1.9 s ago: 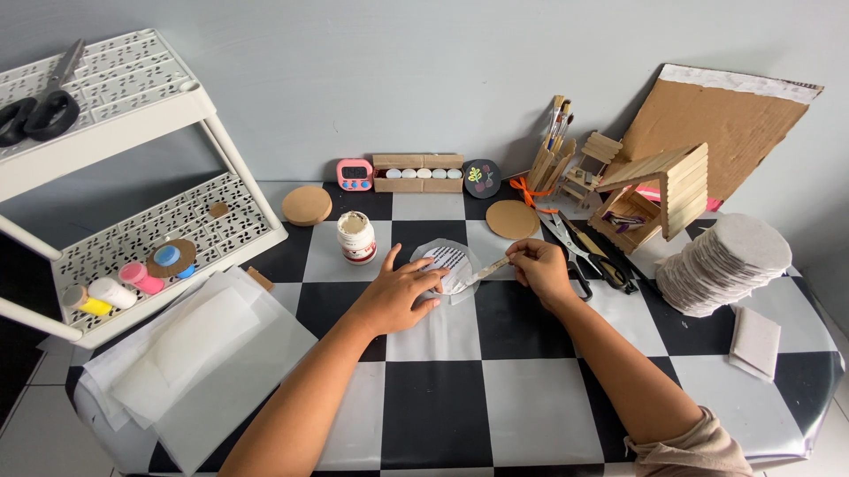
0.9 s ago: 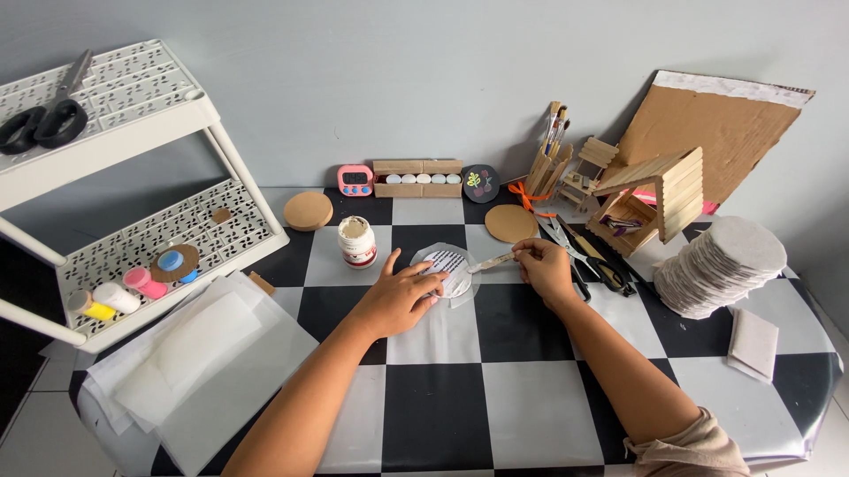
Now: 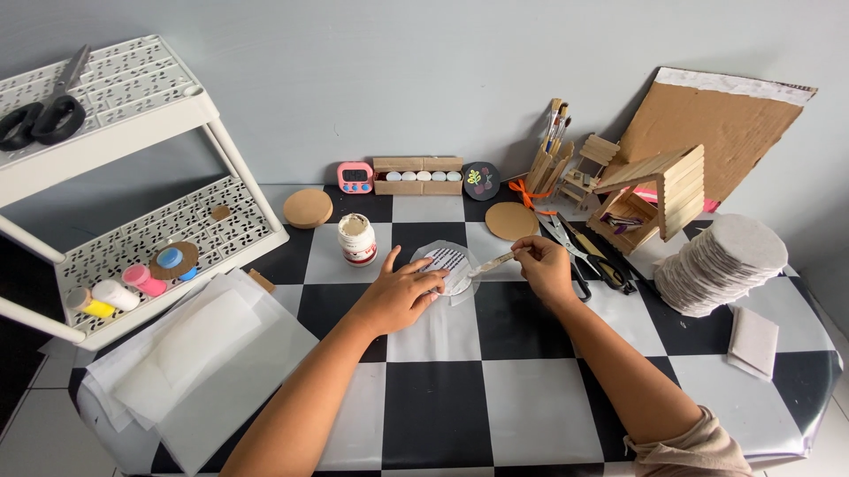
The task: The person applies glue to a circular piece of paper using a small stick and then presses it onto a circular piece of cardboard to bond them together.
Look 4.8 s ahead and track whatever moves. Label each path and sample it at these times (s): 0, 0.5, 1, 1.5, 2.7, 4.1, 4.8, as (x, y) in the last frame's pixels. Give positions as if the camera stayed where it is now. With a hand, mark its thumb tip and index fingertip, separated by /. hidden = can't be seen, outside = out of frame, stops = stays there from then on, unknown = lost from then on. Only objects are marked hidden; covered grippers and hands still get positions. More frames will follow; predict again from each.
right hand: (519, 254)/(513, 251) (514, 257)/(508, 254) (515, 253)/(511, 249) (510, 253)/(505, 257) (501, 261)/(498, 262) (517, 258)/(513, 254) (512, 264)/(508, 261)

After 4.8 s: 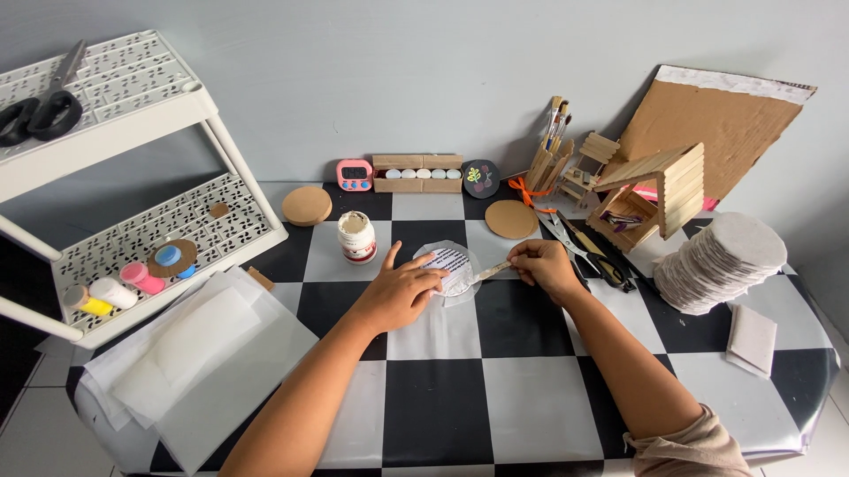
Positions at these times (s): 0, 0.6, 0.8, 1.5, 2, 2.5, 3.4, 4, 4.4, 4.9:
small glue stick applicator: (492, 270) (494, 260) (492, 270) (496, 235) (375, 205) (363, 224) stops
right hand: (512, 261)/(509, 258) (517, 253)/(512, 250) (512, 261)/(509, 258) (523, 232)/(517, 229) (388, 187)/(386, 188) (439, 277)/(437, 271) (453, 298)/(448, 300) (446, 288)/(445, 286) (451, 291)/(444, 264) (443, 281)/(440, 256)

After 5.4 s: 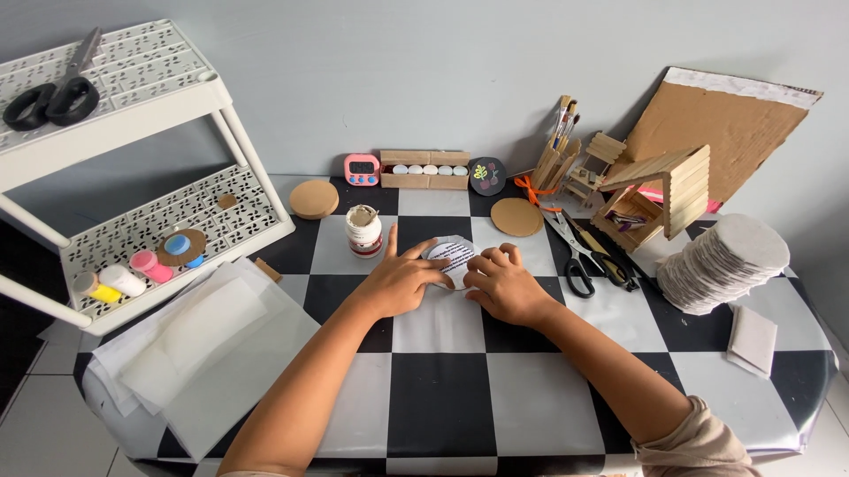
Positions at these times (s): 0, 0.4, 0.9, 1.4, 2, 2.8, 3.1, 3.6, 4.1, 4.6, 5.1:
right hand: (466, 294)/(473, 285) (472, 287)/(466, 292) (466, 282)/(467, 281) (462, 280)/(453, 259) (465, 263)/(457, 252) (478, 279)/(482, 279) (473, 272)/(479, 270) (468, 270)/(472, 268) (477, 276)/(481, 273) (477, 282)/(477, 275) (474, 277)/(469, 259)

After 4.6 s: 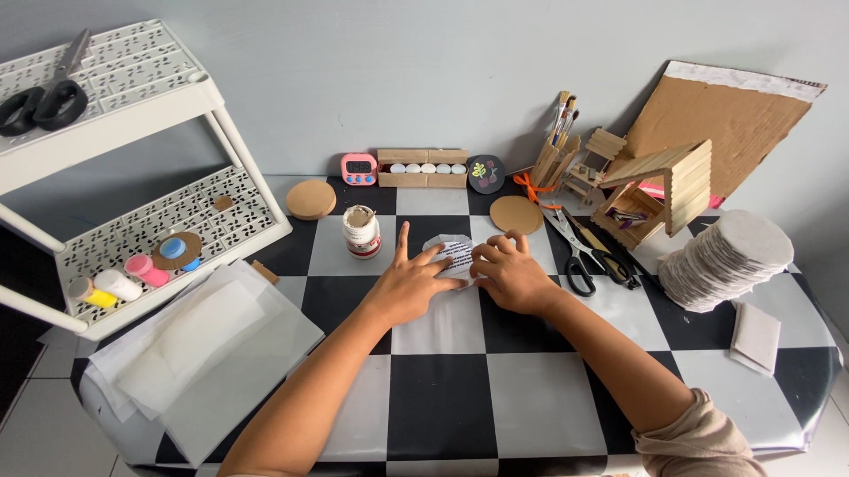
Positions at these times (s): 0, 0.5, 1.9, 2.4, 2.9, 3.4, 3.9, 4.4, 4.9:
right hand: (477, 282)/(477, 275) (475, 276)/(469, 258) (486, 281)/(476, 273) (486, 296)/(481, 291) (478, 281)/(483, 280) stops

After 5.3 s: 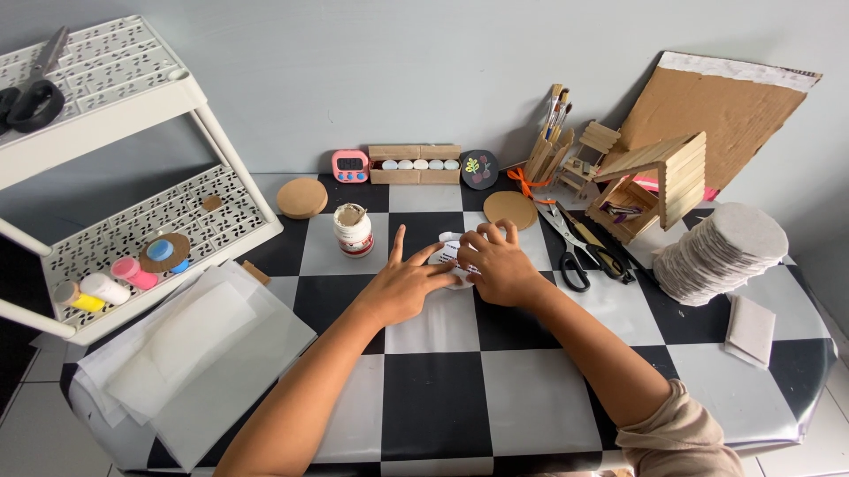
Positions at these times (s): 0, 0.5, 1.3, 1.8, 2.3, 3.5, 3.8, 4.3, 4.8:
left hand: (419, 282)/(462, 280) (430, 283)/(462, 285) (414, 280)/(447, 275) (415, 279)/(445, 275) (417, 282)/(454, 273) (417, 276)/(447, 278) stops
right hand: (471, 277)/(467, 267) (469, 255)/(472, 238) (466, 281)/(471, 277) (458, 271)/(462, 265) (458, 267)/(443, 235) (472, 277)/(456, 261) (467, 280)/(452, 259) (463, 271)/(463, 272) (460, 272)/(451, 254)

